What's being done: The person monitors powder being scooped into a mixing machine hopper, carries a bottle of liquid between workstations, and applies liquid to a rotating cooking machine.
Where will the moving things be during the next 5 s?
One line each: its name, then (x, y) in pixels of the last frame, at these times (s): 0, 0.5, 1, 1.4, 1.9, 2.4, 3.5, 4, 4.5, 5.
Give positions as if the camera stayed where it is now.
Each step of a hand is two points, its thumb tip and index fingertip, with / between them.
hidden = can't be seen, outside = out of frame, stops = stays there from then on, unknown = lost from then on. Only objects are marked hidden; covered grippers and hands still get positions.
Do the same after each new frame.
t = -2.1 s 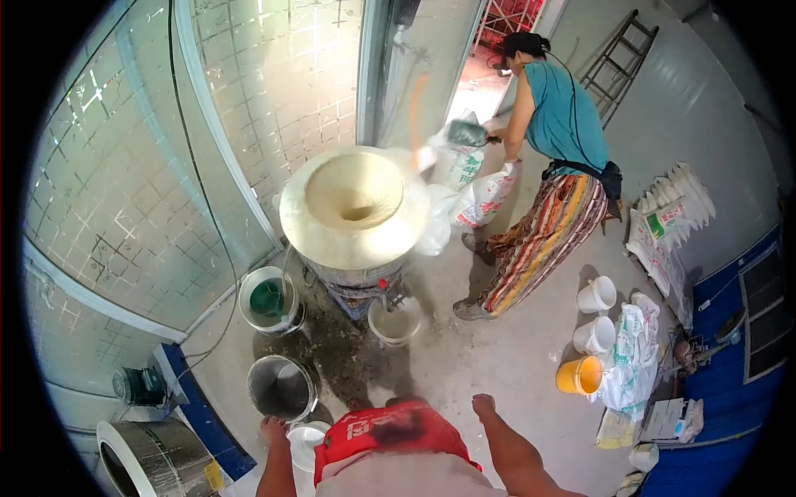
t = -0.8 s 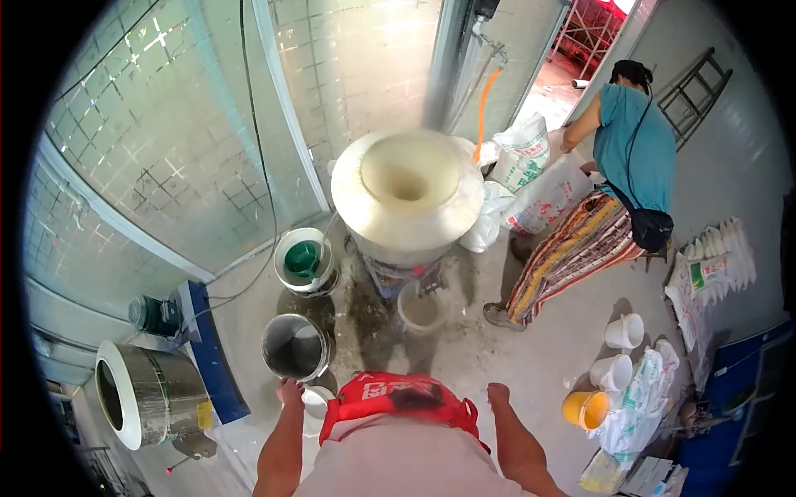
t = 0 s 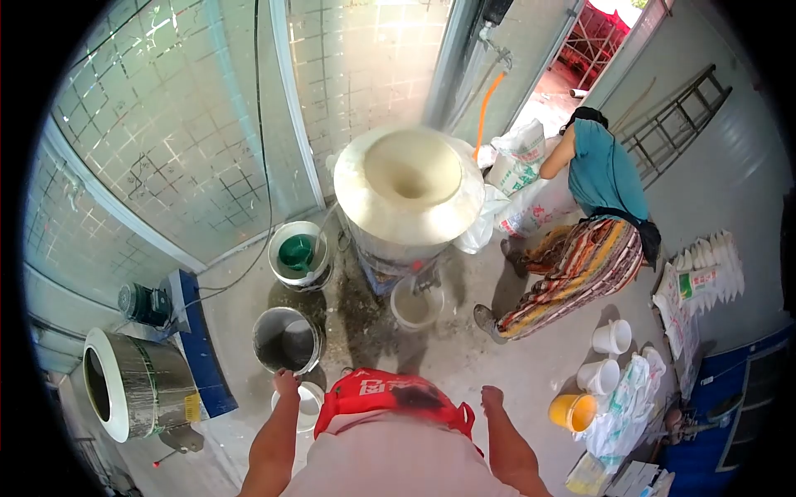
left hand: (290, 372)/(287, 367) (294, 378)/(291, 374) (295, 383)/(291, 378) (296, 386)/(292, 383) (296, 387)/(293, 383) (293, 384)/(289, 380) (305, 420)/(299, 416) (313, 413)/(307, 409) stops
right hand: (482, 393)/(480, 388) (486, 388)/(484, 385) (485, 387)/(483, 382) (483, 389)/(482, 385) (483, 387)/(481, 383) (480, 384)/(479, 380) (485, 372)/(483, 369) (490, 371)/(487, 370) (484, 372)/(483, 374) (486, 367)/(483, 365)

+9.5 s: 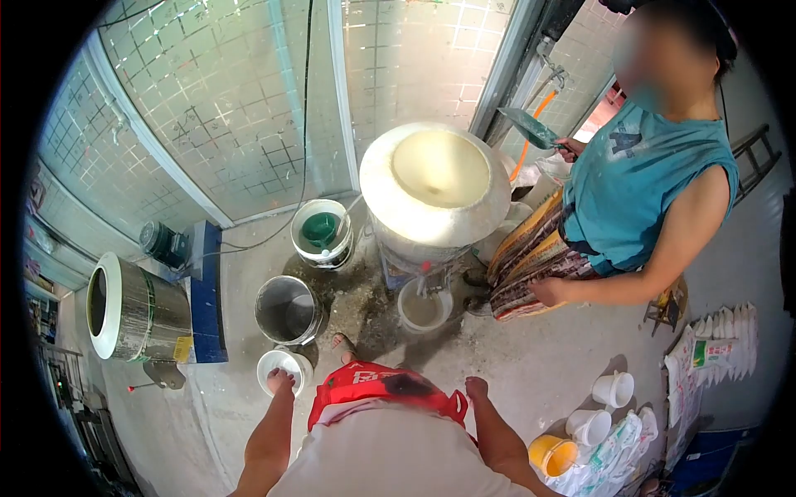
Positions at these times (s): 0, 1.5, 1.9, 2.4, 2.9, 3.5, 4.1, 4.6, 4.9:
left hand: (282, 370)/(279, 368) (257, 326)/(254, 326) (271, 344)/(266, 342) (284, 337)/(279, 337) (289, 335)/(285, 334) (292, 359)/(287, 359) (291, 361)/(285, 361) (291, 363)/(286, 361) (286, 371)/(286, 370)
right hand: (465, 381)/(464, 383) (432, 199)/(429, 190) (428, 191)/(430, 189) (426, 185)/(428, 181) (459, 138)/(454, 129) (445, 137)/(438, 134) (451, 126)/(445, 119) (453, 166)/(453, 161) (446, 133)/(443, 132)

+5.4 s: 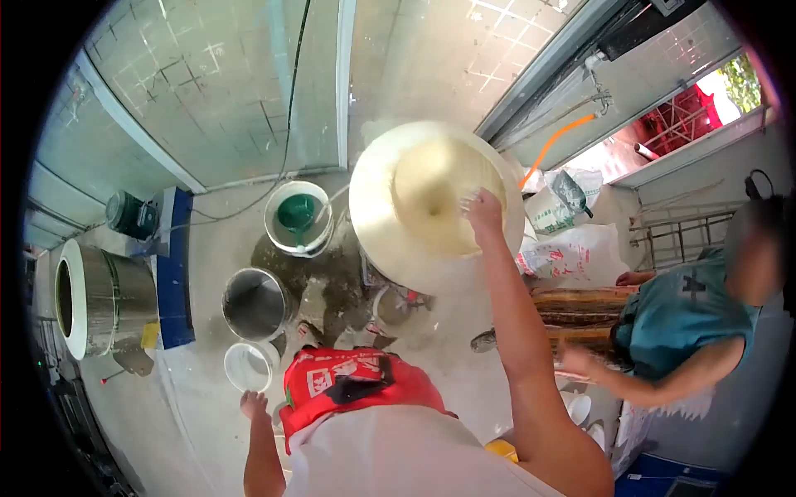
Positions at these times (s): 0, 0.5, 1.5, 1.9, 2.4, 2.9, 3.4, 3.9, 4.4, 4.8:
left hand: (254, 395)/(248, 390) (208, 365)/(205, 361) (259, 422)/(260, 423) (264, 413)/(265, 416) (264, 411)/(262, 413) (255, 401)/(254, 403) (229, 389)/(235, 388) (193, 330)/(197, 323) (225, 375)/(222, 369) (229, 354)/(229, 347)
right hand: (470, 204)/(465, 193) (384, 231)/(385, 222) (290, 244)/(295, 245) (298, 248)/(301, 247) (302, 252)/(305, 248) (302, 246)/(305, 245) (271, 228)/(272, 219) (362, 344)/(364, 346) (408, 438)/(409, 436) (410, 432)/(413, 430)

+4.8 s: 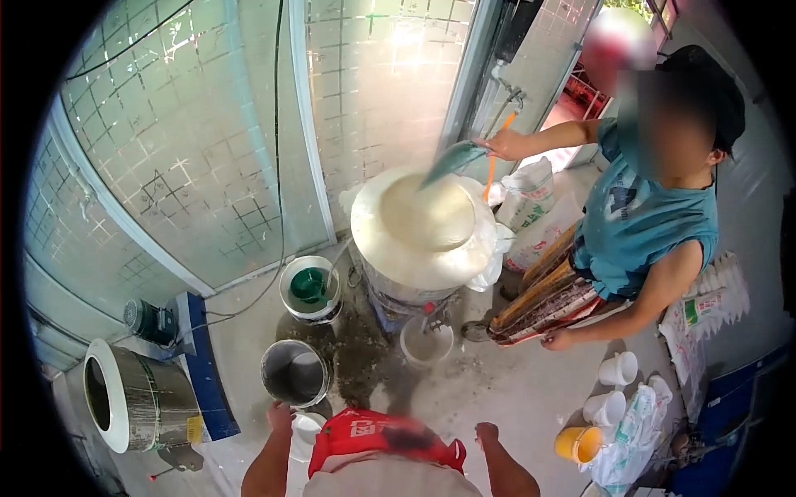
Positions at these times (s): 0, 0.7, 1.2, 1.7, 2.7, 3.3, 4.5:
left hand: (285, 405)/(284, 400) (262, 398)/(261, 393) (266, 389)/(267, 387) (276, 384)/(275, 377) (277, 391)/(277, 387) (275, 397)/(274, 397) (277, 404)/(277, 399)
right hand: (475, 434)/(477, 432) (457, 472)/(461, 467) (462, 449)/(463, 446) (457, 461)/(461, 455) (387, 335)/(416, 307) (444, 391)/(447, 390) (458, 439)/(459, 439)

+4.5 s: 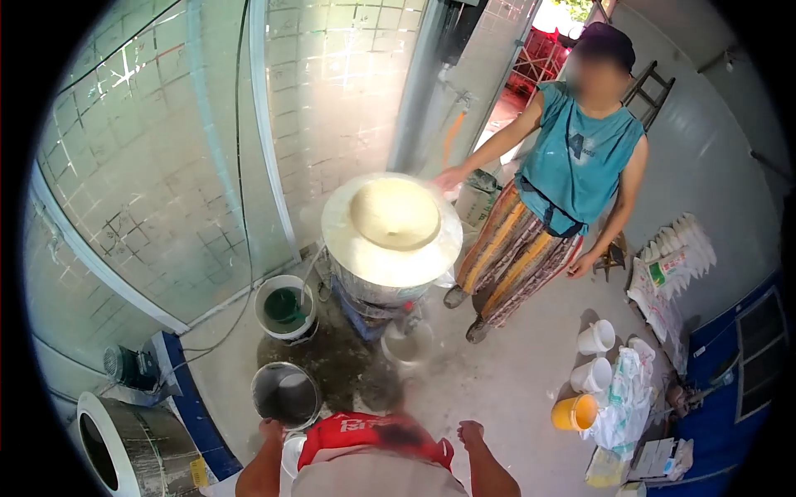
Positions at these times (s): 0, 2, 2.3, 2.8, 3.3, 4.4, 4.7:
right hand: (460, 423)/(460, 423) (456, 421)/(453, 422) (458, 420)/(457, 421) (457, 423)/(456, 425) (427, 384)/(430, 374) (366, 352)/(368, 329) (340, 350)/(336, 313)

